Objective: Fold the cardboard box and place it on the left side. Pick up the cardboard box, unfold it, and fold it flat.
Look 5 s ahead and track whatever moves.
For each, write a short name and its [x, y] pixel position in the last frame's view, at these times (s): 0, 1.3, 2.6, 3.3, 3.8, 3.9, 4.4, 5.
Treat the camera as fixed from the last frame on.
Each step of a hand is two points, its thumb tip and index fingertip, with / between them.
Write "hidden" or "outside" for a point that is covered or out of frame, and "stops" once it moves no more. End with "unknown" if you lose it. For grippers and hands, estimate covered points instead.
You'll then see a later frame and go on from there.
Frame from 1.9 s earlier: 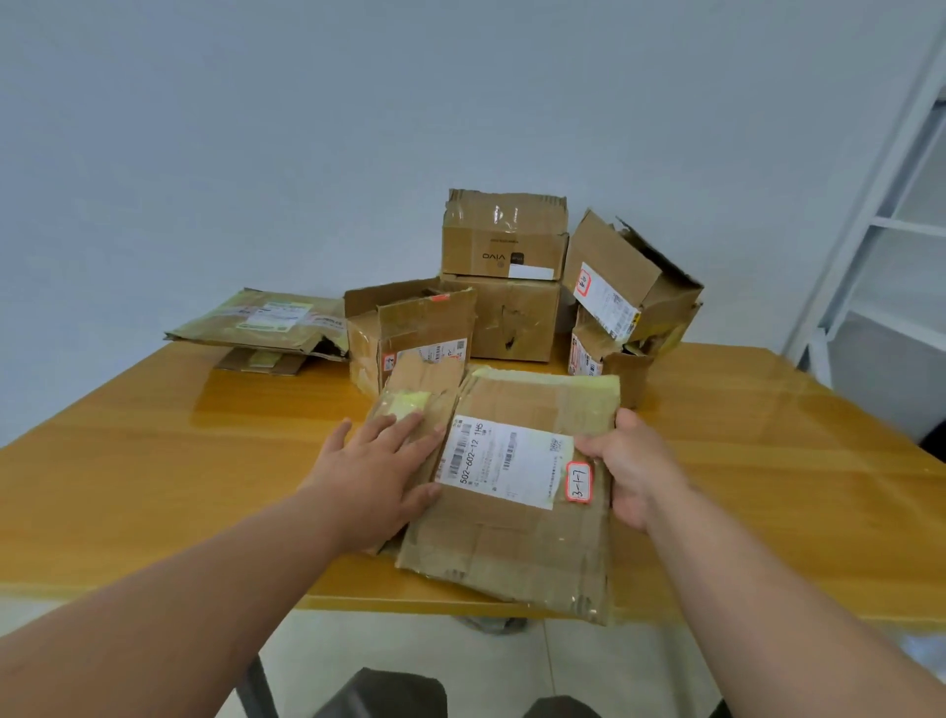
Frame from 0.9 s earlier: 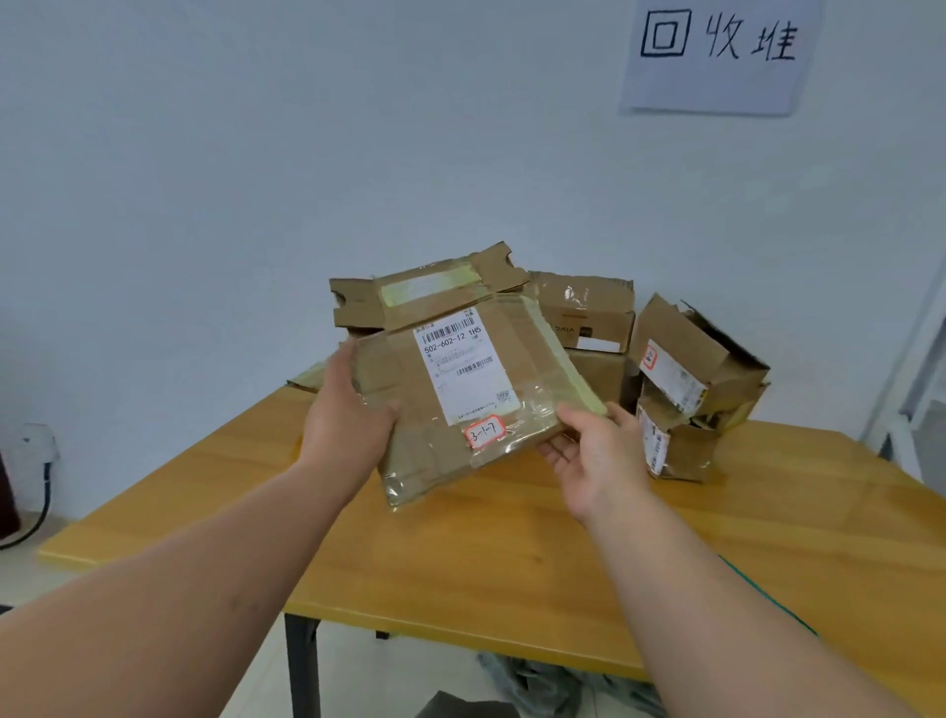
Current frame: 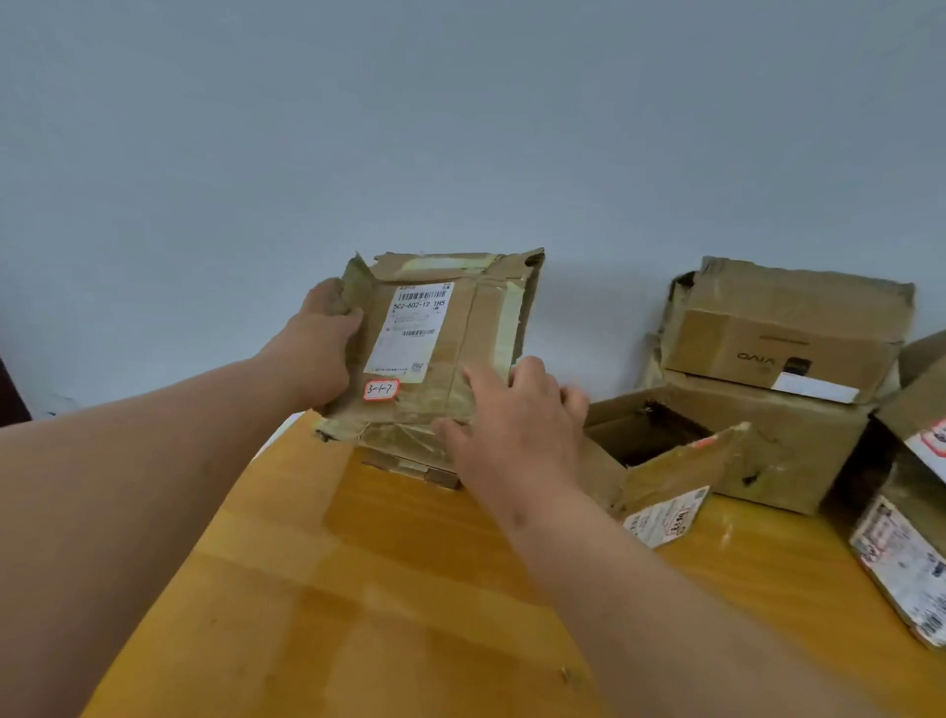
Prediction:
flattened cardboard box with white label and yellow tape: [432, 343] [432, 379] [435, 389] stops
small taped cardboard box with red-marked label: [658, 471] [658, 471] [736, 605] [723, 614] [739, 618] [749, 612] [826, 584] [827, 675]
left hand: [335, 362]/[360, 318] [475, 448]/[483, 385] [732, 669]/[733, 550] [734, 668]/[734, 546] [760, 626]/[767, 618] [791, 624]/[766, 526] outside/[747, 516] outside/[869, 577]
right hand: [431, 407]/[460, 369] [472, 449]/[469, 429] [924, 708]/[833, 623] [857, 714]/[842, 673] [804, 680]/[800, 653] [827, 672]/[811, 645] outside outside

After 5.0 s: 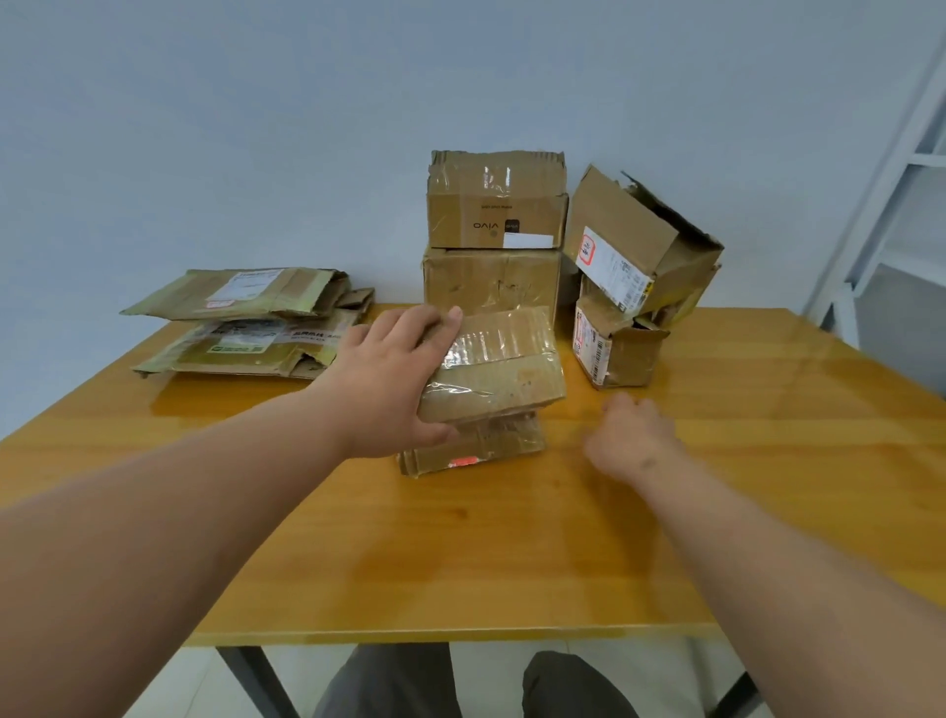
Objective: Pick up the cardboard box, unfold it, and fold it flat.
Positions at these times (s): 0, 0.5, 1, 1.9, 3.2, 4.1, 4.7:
small taped cardboard box with red-marked label: [480, 385] [472, 388] [494, 406] [507, 407] [503, 412] [503, 415] [495, 430]
teal and black utility knife: hidden [658, 493] [646, 450] [621, 456] [623, 479] [633, 524] [614, 388]
left hand: [464, 432]/[457, 301] [426, 449]/[439, 316] [465, 457]/[478, 313] [524, 442]/[527, 330] [522, 447]/[529, 329] [518, 453]/[530, 332] [541, 444]/[516, 328]
right hand: [593, 435]/[608, 411] [631, 463]/[656, 480] [635, 406]/[638, 413] [615, 394]/[592, 397] [611, 418]/[583, 397] [608, 452]/[574, 436] [611, 383]/[592, 391]

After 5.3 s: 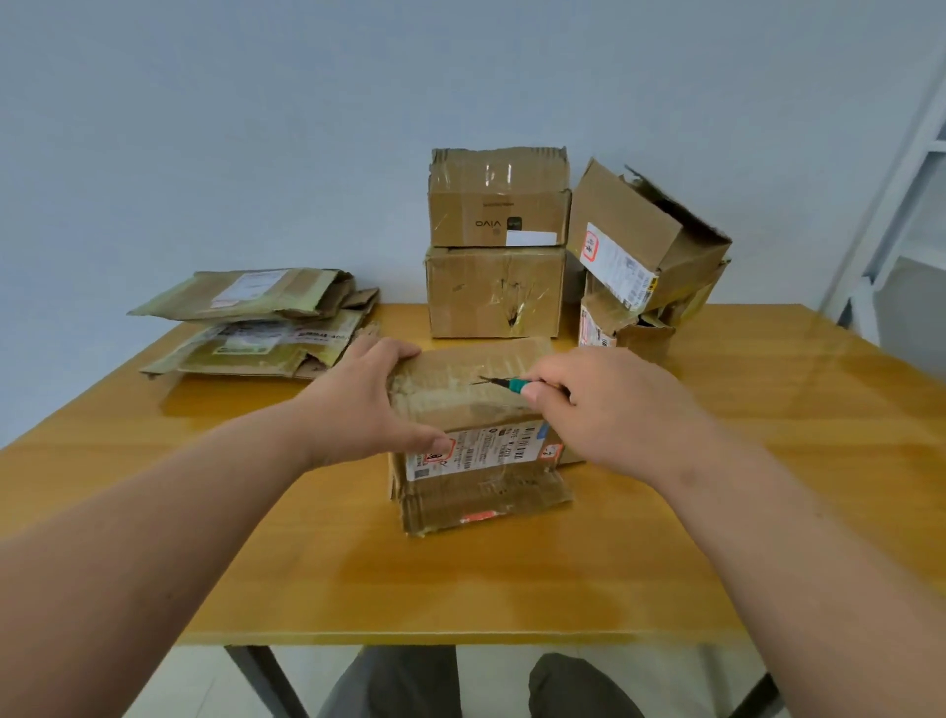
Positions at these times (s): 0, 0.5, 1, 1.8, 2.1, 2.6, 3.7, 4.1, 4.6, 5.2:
small taped cardboard box with red-marked label: [476, 423] [471, 448] [475, 447] [487, 434] [489, 434] [487, 427] [487, 433] [490, 424] stops
teal and black utility knife: [520, 386] [440, 404] [457, 403] [599, 379] [615, 378] [669, 401] [582, 394] [630, 450] [622, 440] [633, 435]
left hand: [455, 451]/[425, 347] [453, 479]/[426, 353] [454, 474]/[423, 354] [456, 472]/[423, 350] [461, 474]/[426, 352] [489, 451]/[426, 350] [519, 444]/[494, 382] [548, 416]/[511, 381] [551, 424]/[504, 373] [564, 424]/[512, 366]
right hand: [527, 377]/[548, 417] [445, 387]/[464, 420] [457, 382]/[504, 411] [596, 364]/[644, 389] [616, 365]/[668, 394] [638, 336]/[629, 375] [590, 335]/[565, 352] [629, 387]/[605, 388] [592, 395]/[584, 383] [578, 399]/[589, 381]

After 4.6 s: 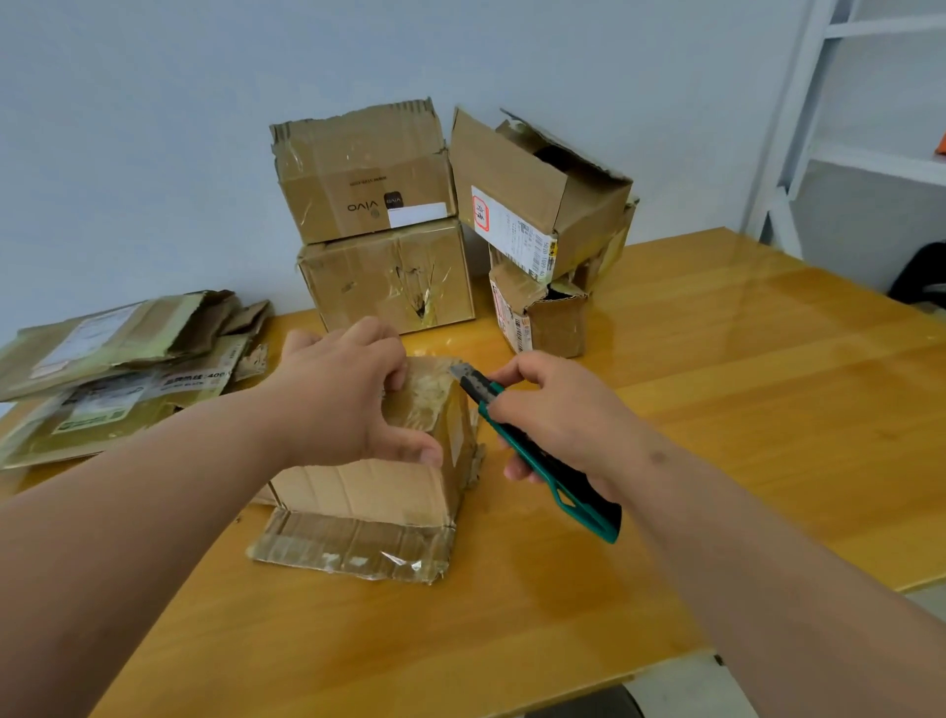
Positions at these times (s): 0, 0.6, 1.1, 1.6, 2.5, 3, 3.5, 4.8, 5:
teal and black utility knife: [540, 452] [551, 441] [553, 437] [551, 441] [562, 460] [560, 474] [573, 477] [521, 379] [568, 355]
left hand: [447, 459]/[392, 397] [461, 457]/[402, 385] [466, 457]/[404, 384] [466, 449]/[420, 360] [466, 451]/[434, 345] [466, 455]/[432, 348] [467, 461]/[416, 383] [458, 457]/[395, 373] [458, 459]/[397, 376]
right hand: [497, 403]/[486, 391] [482, 411]/[494, 385] [488, 403]/[495, 380] [483, 409]/[492, 391] [486, 425]/[491, 405] [483, 436]/[488, 420] [487, 448]/[485, 426] [520, 392]/[484, 370] [549, 371]/[509, 348]

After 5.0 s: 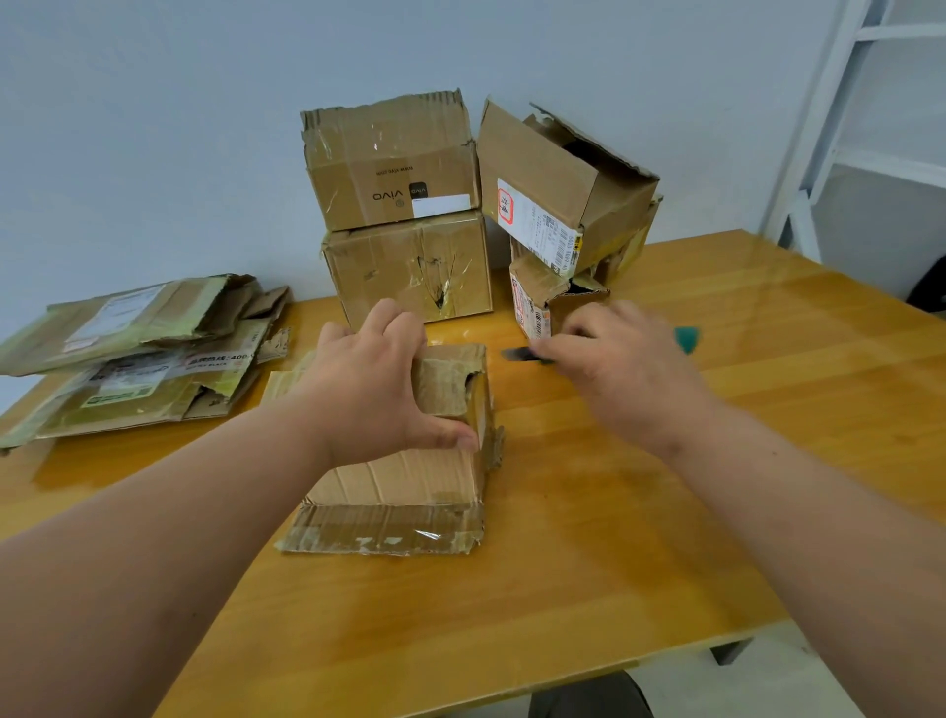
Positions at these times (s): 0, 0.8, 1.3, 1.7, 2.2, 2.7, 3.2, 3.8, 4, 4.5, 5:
small taped cardboard box with red-marked label: [396, 450] [399, 451] [397, 455] [397, 447] [394, 449] [383, 442] [387, 430] [383, 438] [381, 445] [374, 435] [356, 346]
teal and black utility knife: [591, 348] [550, 376] [613, 342] [599, 422] [646, 460] stops
left hand: [484, 443]/[423, 361] [485, 446]/[423, 366] [483, 445]/[422, 372] [466, 384]/[441, 369] [429, 433]/[405, 367] [364, 365]/[336, 416] [361, 417]/[346, 360] [350, 391]/[327, 347] [342, 366]/[319, 362] [253, 341]/[267, 380] [181, 298]/[224, 290]
right hand: [571, 363]/[532, 339] [533, 391]/[501, 366] [587, 346]/[560, 319] [585, 421]/[550, 387] [417, 363]/[443, 367] [395, 391]/[448, 366] [429, 306]/[449, 322] [438, 339]/[458, 325] [390, 392]/[449, 339] [465, 370]/[452, 358] [457, 317]/[447, 289]

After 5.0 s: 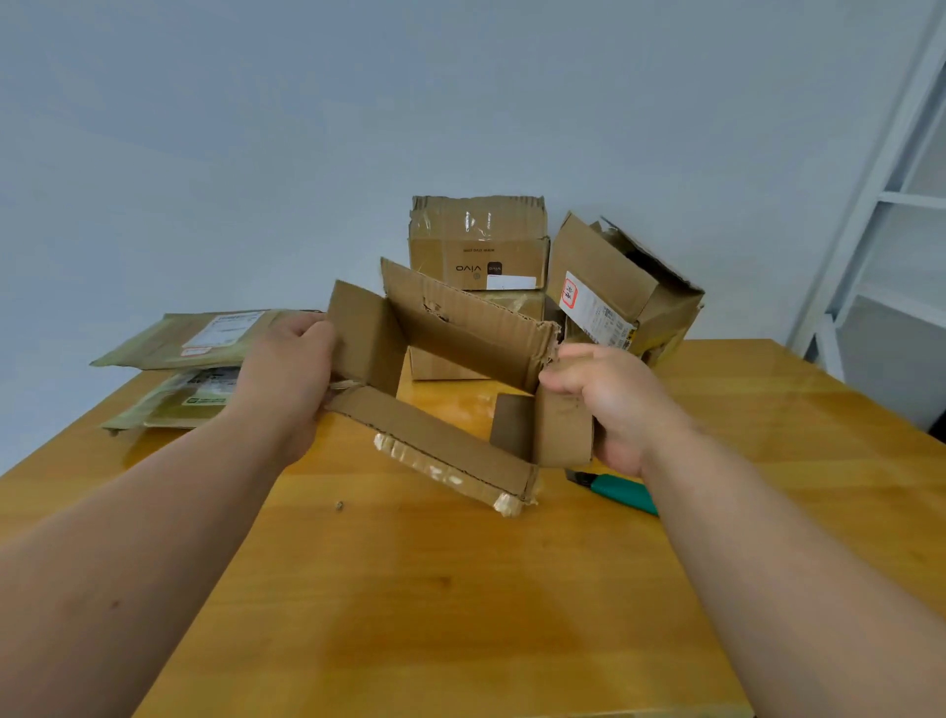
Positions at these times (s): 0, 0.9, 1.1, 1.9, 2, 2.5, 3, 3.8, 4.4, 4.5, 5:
small taped cardboard box with red-marked label: [451, 392] [409, 503] [412, 517] [431, 545] [448, 562] [457, 571] [459, 575] [456, 586] [440, 586] [440, 588] [434, 564]
left hand: [329, 334]/[358, 332] [270, 442]/[290, 442] [400, 487]/[352, 444] [419, 585]/[397, 490] [416, 602]/[424, 494] [422, 608]/[437, 502] [433, 616]/[436, 505] [426, 631]/[435, 508] [452, 595]/[430, 515] [460, 622]/[430, 515] [416, 575]/[414, 496]
right hand: [536, 382]/[528, 358] [494, 512]/[445, 446] [428, 558]/[415, 487] [524, 484]/[536, 509] [540, 476]/[546, 496] [525, 523]/[517, 523] [550, 494]/[546, 487] [535, 538]/[537, 505] [459, 591]/[479, 517] [454, 582]/[477, 511] [444, 563]/[471, 511]

